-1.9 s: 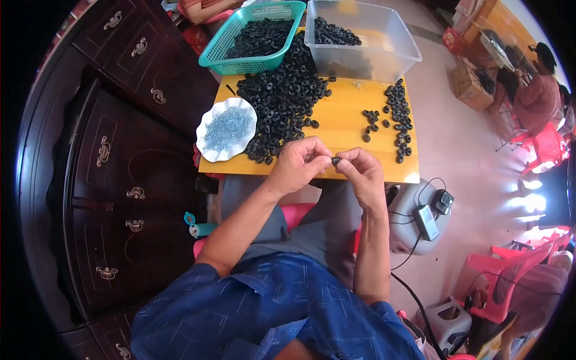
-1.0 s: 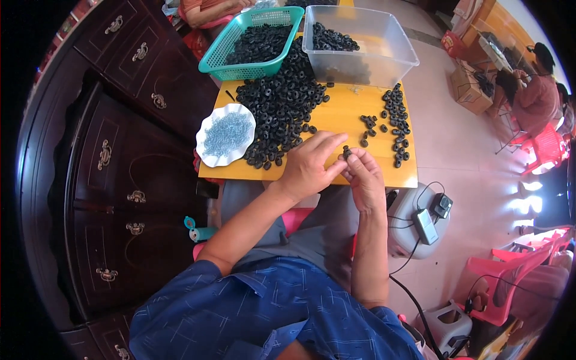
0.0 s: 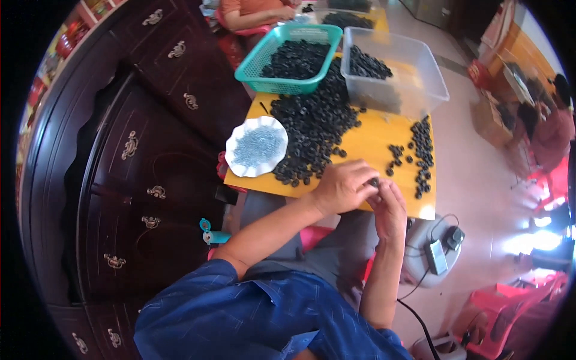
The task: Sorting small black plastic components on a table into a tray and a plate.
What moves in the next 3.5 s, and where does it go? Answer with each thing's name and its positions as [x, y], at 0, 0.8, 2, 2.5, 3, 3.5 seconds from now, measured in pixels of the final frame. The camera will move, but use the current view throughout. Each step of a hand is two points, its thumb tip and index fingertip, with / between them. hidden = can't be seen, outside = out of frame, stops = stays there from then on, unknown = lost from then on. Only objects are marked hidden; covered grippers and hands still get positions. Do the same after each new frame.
left hand: [373, 187]/[375, 174] [321, 106]/[325, 82] [395, 122]/[396, 121] [374, 149]/[376, 146] [376, 176]/[387, 169] [376, 180]/[381, 174]
right hand: [387, 183]/[377, 182] [370, 183]/[367, 182] [363, 188]/[362, 187] [364, 187]/[362, 187] [400, 179]/[396, 177] [385, 179]/[378, 178]

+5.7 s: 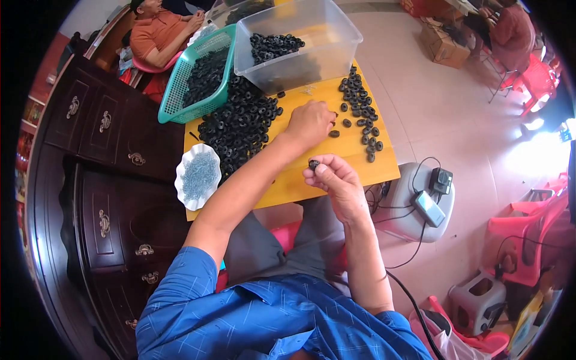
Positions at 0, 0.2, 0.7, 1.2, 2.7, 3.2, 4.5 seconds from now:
black plastic ring: hidden [313, 164] [314, 163] [306, 172] [305, 170] [302, 171] hidden
left hand: [330, 124]/[329, 124] [331, 127]/[329, 125] [290, 152]/[291, 146] [283, 173]/[285, 172] [304, 180]/[300, 158] [304, 177]/[300, 165] [272, 117]/[272, 109]

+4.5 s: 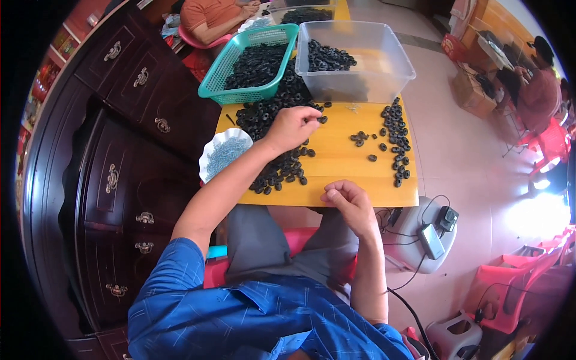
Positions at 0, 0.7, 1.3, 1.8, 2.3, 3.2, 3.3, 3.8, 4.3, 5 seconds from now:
black plastic ring: [359, 142] [359, 142] [359, 142] [358, 145] [357, 148] [354, 178] [354, 178] [350, 177] [346, 180] [342, 184]
left hand: [317, 123]/[318, 115] [338, 110]/[335, 110] [344, 149]/[348, 147] [351, 148]/[358, 142] [353, 149]/[360, 142] [349, 178]/[357, 173] [346, 175]/[350, 170] [343, 176]/[344, 171] [340, 177]/[340, 174] [362, 139]/[363, 133]
right hand: [331, 191]/[328, 191] [328, 193]/[325, 191] [332, 189]/[329, 188] [332, 189]/[330, 187] [334, 187]/[331, 186] [365, 174]/[351, 175] [361, 175]/[353, 174] [356, 178]/[351, 173] [351, 181]/[346, 175] [346, 184]/[341, 180]

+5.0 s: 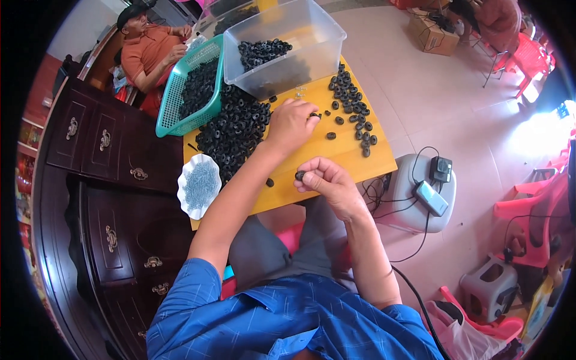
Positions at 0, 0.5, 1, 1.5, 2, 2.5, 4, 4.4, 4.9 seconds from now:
black plastic ring: [300, 175] [301, 173] [305, 169] [299, 174] [300, 175] [300, 176] [278, 168] hidden hidden
left hand: [316, 120]/[315, 113] [315, 111]/[318, 105] [288, 163]/[290, 158] [288, 173]/[292, 168] [294, 172]/[296, 172] [296, 174]/[299, 171] [284, 177]/[284, 161] [195, 120]/[179, 108] [286, 104]/[287, 94]
right hand: [305, 174]/[301, 171] [306, 171]/[301, 168] [311, 168]/[307, 164] [306, 172]/[303, 169] [306, 175]/[305, 172] [305, 175]/[305, 172] [322, 163]/[316, 161] [316, 164]/[312, 161] [316, 164]/[311, 163]

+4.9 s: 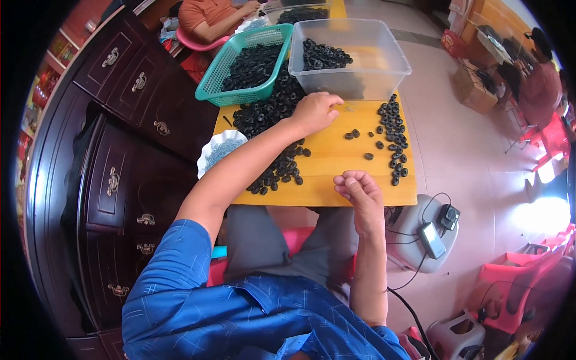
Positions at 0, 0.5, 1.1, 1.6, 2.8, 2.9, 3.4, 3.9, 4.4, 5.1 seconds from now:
left hand: [335, 113]/[339, 105] [344, 114]/[342, 113] [330, 135]/[332, 133] [319, 182]/[321, 174] [295, 200]/[297, 197] [295, 198]/[296, 197] [293, 193]/[296, 193] [294, 194]/[292, 197] [292, 198]/[292, 199] [290, 195]/[288, 195]
right hand: [351, 178]/[346, 175] [349, 179]/[344, 176] [349, 177]/[344, 174] [331, 183]/[324, 186] [305, 192]/[303, 206] [304, 191]/[303, 206] [299, 197]/[302, 198] [297, 201]/[301, 200] [297, 200]/[299, 204] [299, 200]/[299, 200]

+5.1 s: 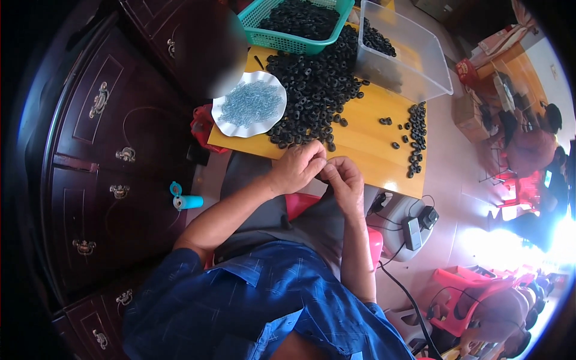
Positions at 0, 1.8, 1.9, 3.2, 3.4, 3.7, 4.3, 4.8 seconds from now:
black plastic ring: [395, 145] [394, 144] [393, 144] [379, 152] [388, 152] stops
left hand: [324, 160]/[320, 159] [325, 165]/[323, 170] [325, 166]/[323, 171] [361, 145]/[360, 144] [358, 146]/[355, 143] [356, 160]/[354, 157] [387, 152]/[387, 149] [389, 150]/[389, 147]
right hand: [328, 167]/[326, 166] [394, 149]/[397, 144] [394, 149]/[397, 145] [380, 154]/[374, 148] [389, 154]/[385, 149] stops

